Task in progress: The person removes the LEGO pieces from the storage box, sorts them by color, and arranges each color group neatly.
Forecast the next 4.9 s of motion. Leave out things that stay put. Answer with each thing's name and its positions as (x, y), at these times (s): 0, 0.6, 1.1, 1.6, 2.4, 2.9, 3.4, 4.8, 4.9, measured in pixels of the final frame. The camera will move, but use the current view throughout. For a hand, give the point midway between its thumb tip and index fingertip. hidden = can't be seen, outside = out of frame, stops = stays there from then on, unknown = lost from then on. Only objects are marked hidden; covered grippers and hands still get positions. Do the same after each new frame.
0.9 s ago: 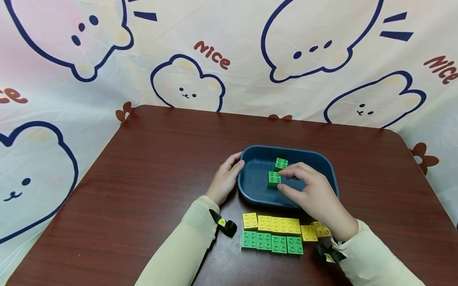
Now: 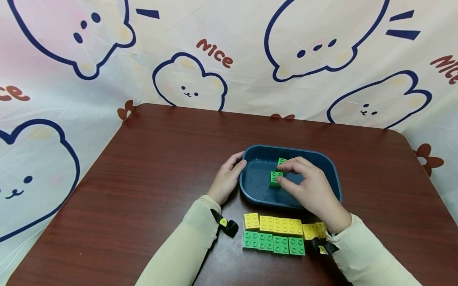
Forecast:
green LEGO brick: (276, 179) (276, 179) (276, 179) (279, 181) (289, 197) (297, 212) (307, 227) (316, 249) (315, 250)
right hand: (272, 174) (270, 176) (273, 180) (276, 182) (290, 198) (297, 215) (309, 230) (314, 254) (312, 253)

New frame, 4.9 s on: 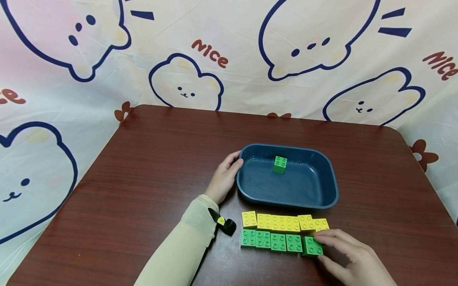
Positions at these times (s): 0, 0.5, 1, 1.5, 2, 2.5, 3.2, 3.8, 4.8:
green LEGO brick: (280, 164) (280, 164) (280, 164) (280, 164) (280, 164) (280, 164) (279, 163) (285, 162) (305, 198)
right hand: (309, 250) (305, 248) (308, 242) (305, 211) (296, 183) (287, 157) (276, 162) (283, 161) (305, 199)

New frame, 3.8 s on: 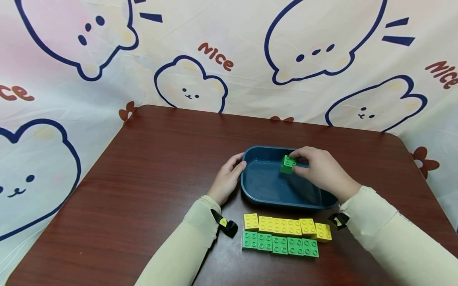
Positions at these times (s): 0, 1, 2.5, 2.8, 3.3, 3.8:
green LEGO brick: (288, 164) (308, 201) (323, 244) (328, 246) (334, 249) (332, 254)
right hand: (286, 163) (308, 202) (323, 247) (327, 248) (332, 250) (330, 257)

